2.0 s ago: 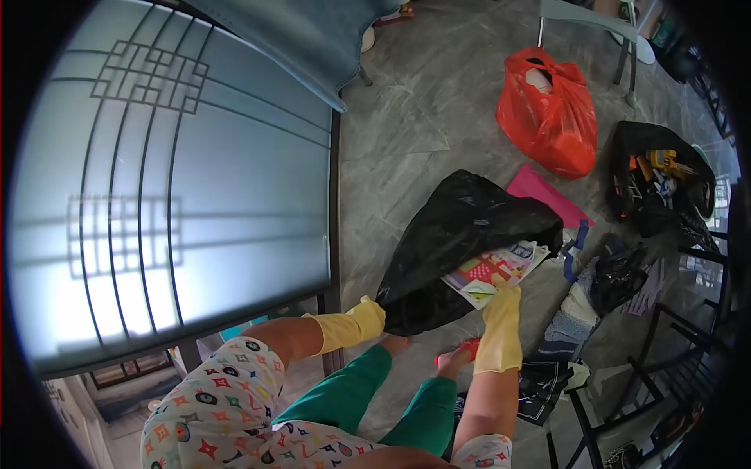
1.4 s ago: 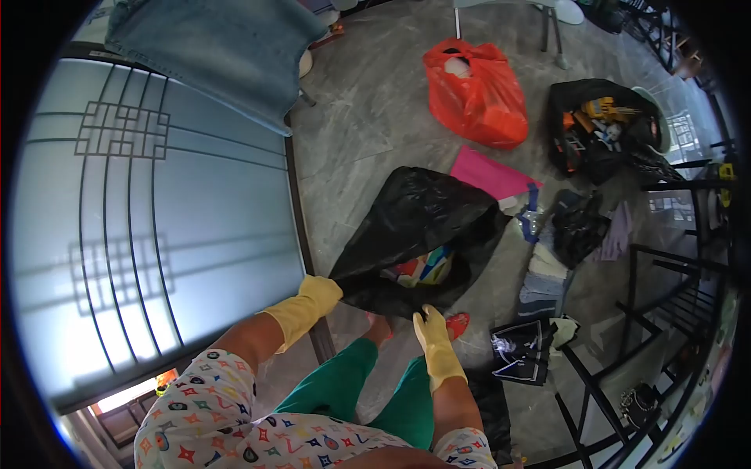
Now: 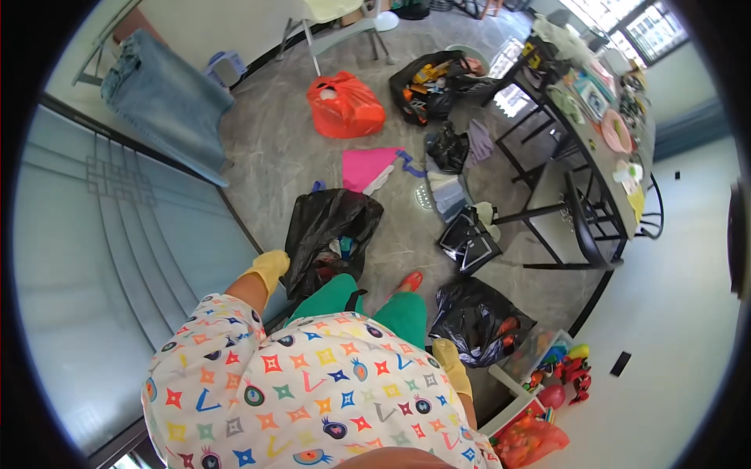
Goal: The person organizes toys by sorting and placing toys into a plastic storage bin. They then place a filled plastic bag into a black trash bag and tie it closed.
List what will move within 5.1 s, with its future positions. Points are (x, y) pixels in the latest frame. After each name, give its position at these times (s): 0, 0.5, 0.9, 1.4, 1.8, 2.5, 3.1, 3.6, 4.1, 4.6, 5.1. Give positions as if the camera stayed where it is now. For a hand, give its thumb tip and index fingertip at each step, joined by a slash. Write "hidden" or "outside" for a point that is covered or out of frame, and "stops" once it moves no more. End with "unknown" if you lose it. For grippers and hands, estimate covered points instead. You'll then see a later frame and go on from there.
large black trash bag: (329, 234) (422, 298) stops
left hand: (286, 261)/(282, 262) (327, 273)/(318, 270) (435, 293)/(429, 286) (396, 263)/(390, 259) (406, 271)/(402, 267) (407, 290)/(402, 286) (394, 350)/(390, 349) (425, 359)/(420, 356) (424, 350)/(418, 343) (462, 320)/(456, 315) (477, 304)/(470, 298)
right hand: (436, 340)/(435, 340) (468, 371)/(463, 366) (459, 418)/(456, 418) (456, 390)/(451, 388) (458, 381)/(452, 380) (465, 395)/(460, 392) (478, 398)/(473, 396) (482, 405)/(477, 403) (489, 410)/(484, 408) (494, 416)/(488, 415) (510, 396)/(507, 396)

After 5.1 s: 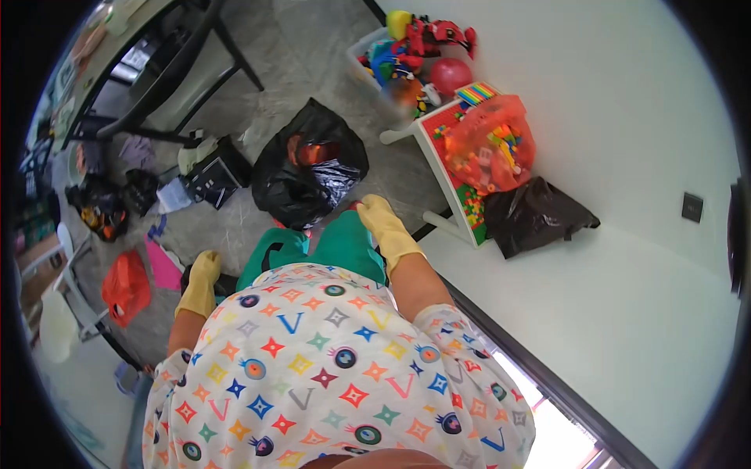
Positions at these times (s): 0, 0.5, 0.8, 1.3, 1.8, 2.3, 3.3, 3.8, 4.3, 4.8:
red plastic bag of toy blocks: (489, 145) (504, 137) (492, 145) (504, 150) (504, 155) (496, 157) (494, 154) (503, 149) (497, 151) (502, 155)
left hand: (218, 255)/(217, 255) (253, 229)/(237, 225) (446, 117)/(423, 86) (499, 152)/(512, 138) (529, 155)/(514, 135) (494, 158)/(498, 141) (467, 141)/(473, 146) (479, 139)/(480, 143) (504, 164)/(495, 152) (512, 179)/(516, 178)
right hand: (360, 205)/(365, 201) (485, 148)/(512, 146) (478, 166)/(482, 162) (479, 187)/(486, 189) (503, 195)/(504, 207) (513, 186)/(512, 188) (520, 170)/(523, 170) (515, 159)/(528, 156) (502, 163)/(509, 169) (487, 159)/(490, 159)

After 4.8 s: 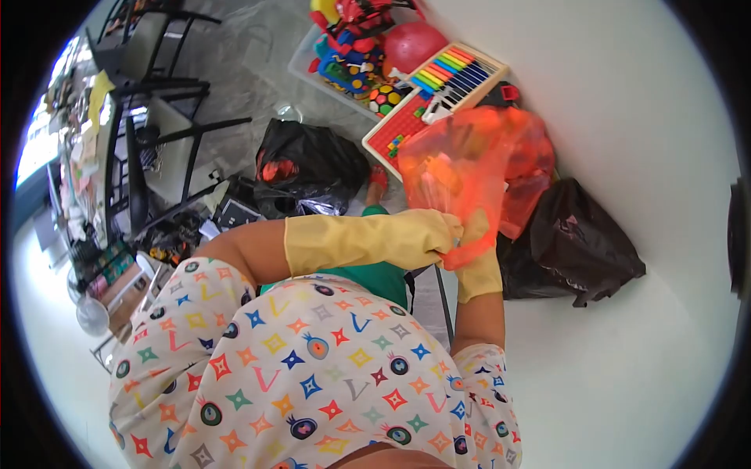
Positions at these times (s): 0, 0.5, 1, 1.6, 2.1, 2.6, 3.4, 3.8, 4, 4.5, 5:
red plastic bag of toy blocks: (475, 174) (464, 180) (476, 185) (488, 193) (495, 191) (481, 186) (491, 178) (481, 168) (486, 167) (498, 176) (505, 192)
left hand: (435, 257)/(443, 254) (433, 289)/(421, 270) (392, 218)/(410, 237) (409, 257)/(417, 268) (413, 269)/(437, 256) (405, 260)/(423, 255) (418, 197)/(425, 176) (410, 192)/(417, 176) (410, 188)/(416, 175) (423, 201)/(434, 195) (449, 223)/(439, 244)
right hand: (444, 189)/(454, 184) (513, 216)/(528, 205) (564, 223)/(563, 221) (550, 228)/(563, 218) (584, 231)/(580, 229) (550, 221)/(559, 211) (527, 194)/(525, 203) (539, 165)/(546, 151) (541, 178)/(545, 182) (516, 192)/(544, 180) (593, 217)/(588, 209)

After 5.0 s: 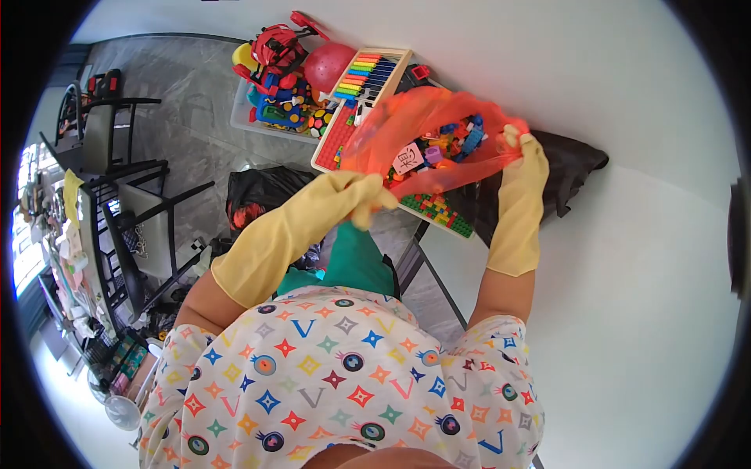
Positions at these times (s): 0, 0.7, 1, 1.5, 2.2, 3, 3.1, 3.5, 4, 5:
red plastic bag of toy blocks: (425, 143) (473, 175) (479, 222) (336, 428) (286, 321) (342, 246) (346, 245) (360, 246) (341, 250) (303, 293)
small dark plastic bag: (559, 170) (559, 170) (559, 170) (559, 170) (559, 170) (559, 170) (559, 170) (559, 170) (512, 179) (495, 210)
small orange toy piece: hidden (432, 184) (432, 184) (432, 184) (432, 184) (414, 171) (412, 169) (403, 161) (386, 150) (386, 150)
left hand: (377, 180)/(383, 205) (402, 126)/(428, 165) (378, 175)/(411, 212) (206, 385)/(242, 386) (254, 316)/(267, 323) (317, 312)/(305, 290) (320, 309)/(311, 289) (330, 304)/(322, 285) (309, 288)/(322, 288) (286, 313)/(299, 308)
right hand: (524, 135)/(517, 131) (599, 172)/(581, 184) (633, 227)/(604, 232) (481, 445)/(470, 436) (291, 350)/(296, 342) (426, 187)/(438, 176) (426, 186)/(437, 178) (417, 175)/(442, 152) (518, 167)/(554, 183) (572, 213)/(578, 209)

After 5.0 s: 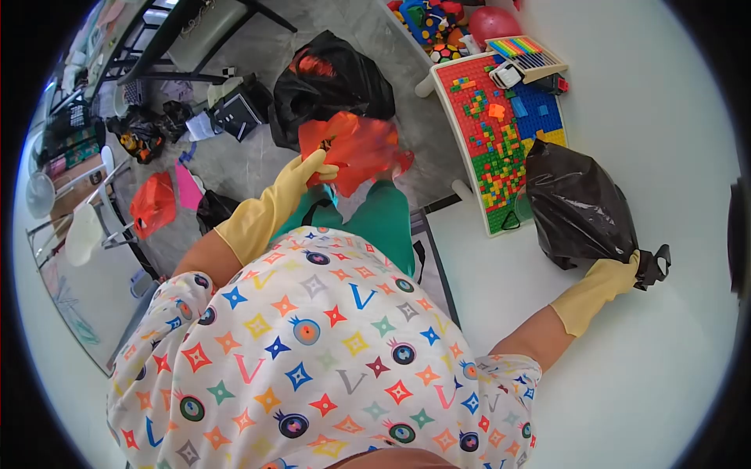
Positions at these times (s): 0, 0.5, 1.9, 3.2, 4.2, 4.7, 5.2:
red plastic bag of toy blocks: (352, 150) (289, 170) (333, 194) (341, 190) (365, 198) (367, 191) (363, 189)
small dark plastic bag: (581, 209) (499, 246) (417, 195) stops
left hand: (320, 155)/(328, 164) (259, 176)/(275, 178) (282, 219)/(279, 212) (309, 224)/(304, 207) (331, 229)/(336, 228) (333, 216)/(335, 216) (328, 214)/(330, 216)
right hand: (629, 251)/(630, 255) (555, 303)/(566, 298) (389, 220)/(392, 217) (504, 223)/(505, 227) (343, 213)/(342, 207) (518, 207)/(521, 208) (522, 206)/(522, 209)

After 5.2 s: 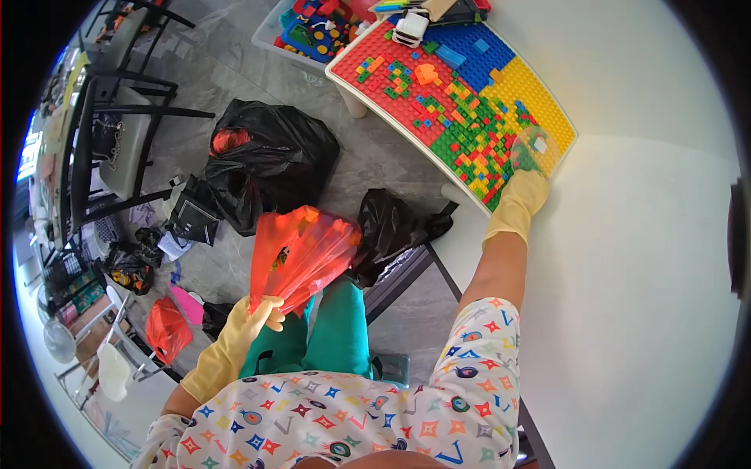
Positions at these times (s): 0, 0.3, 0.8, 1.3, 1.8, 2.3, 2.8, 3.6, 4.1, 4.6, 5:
red plastic bag of toy blocks: (302, 253) (290, 254) (256, 280) (259, 282) (252, 259) (167, 284) (146, 263) (210, 189) (191, 156) (168, 155) (185, 150)
clear round plastic lid: (534, 151) (538, 148) (348, 221) (277, 289) (292, 255) hidden hidden hidden hidden hidden hidden
left hand: (268, 302)/(278, 303) (272, 303)/(280, 304) (255, 316)/(267, 297) (265, 359)/(273, 325) (222, 362)/(241, 341) (150, 327)/(166, 311) (131, 294)/(143, 280) (147, 248)/(160, 245) (137, 215)/(152, 215) (134, 206)/(146, 202) (146, 198)/(158, 199)
right hand: (524, 173)/(526, 178) (529, 153)/(528, 148) (375, 259)/(354, 242) (302, 274)/(306, 278) (303, 242)/(313, 242) (189, 243)/(207, 234) (298, 228)/(316, 209) (329, 81)/(327, 78) (310, 78)/(312, 67) (308, 28)/(330, 13) outside

